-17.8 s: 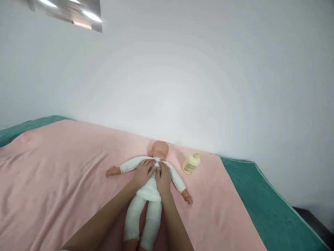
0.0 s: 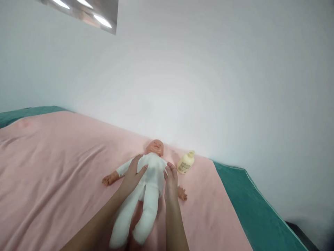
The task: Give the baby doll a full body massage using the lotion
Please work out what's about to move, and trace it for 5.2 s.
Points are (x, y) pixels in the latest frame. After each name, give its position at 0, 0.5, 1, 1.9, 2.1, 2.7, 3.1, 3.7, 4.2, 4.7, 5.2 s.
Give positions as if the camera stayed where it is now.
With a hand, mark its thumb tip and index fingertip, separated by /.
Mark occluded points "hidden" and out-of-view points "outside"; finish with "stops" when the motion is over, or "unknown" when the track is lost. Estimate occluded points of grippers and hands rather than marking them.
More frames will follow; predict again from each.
left hand: (146, 165)/(143, 155) (156, 141)/(152, 140) (157, 140)/(156, 141) (154, 142)/(154, 141) (155, 140)/(154, 142) (153, 142)/(153, 142) (155, 140)/(154, 142) stops
right hand: (168, 168)/(169, 164) (164, 142)/(165, 140) (163, 143)/(162, 143) stops

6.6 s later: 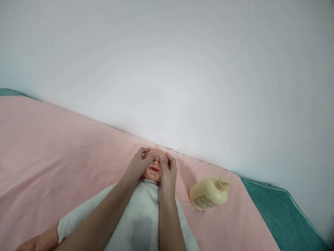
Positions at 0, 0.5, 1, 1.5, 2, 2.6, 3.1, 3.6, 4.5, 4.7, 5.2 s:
left hand: (156, 153)/(152, 150) (152, 151)/(152, 149) (155, 150)/(152, 150) (155, 152)/(152, 150) (149, 152)/(152, 148) (148, 156)/(150, 153) (151, 170)/(146, 152) (150, 171)/(144, 153) (150, 169)/(144, 153) (152, 173)/(144, 153) (147, 165)/(144, 152)
right hand: (162, 156)/(166, 153) (166, 158)/(166, 153) (165, 156)/(166, 153) (165, 157)/(165, 153) (166, 159)/(166, 152) (170, 162)/(170, 156) (157, 175)/(171, 162) (156, 173)/(170, 161) (161, 172)/(170, 162) (157, 173)/(170, 161) (164, 172)/(170, 162)

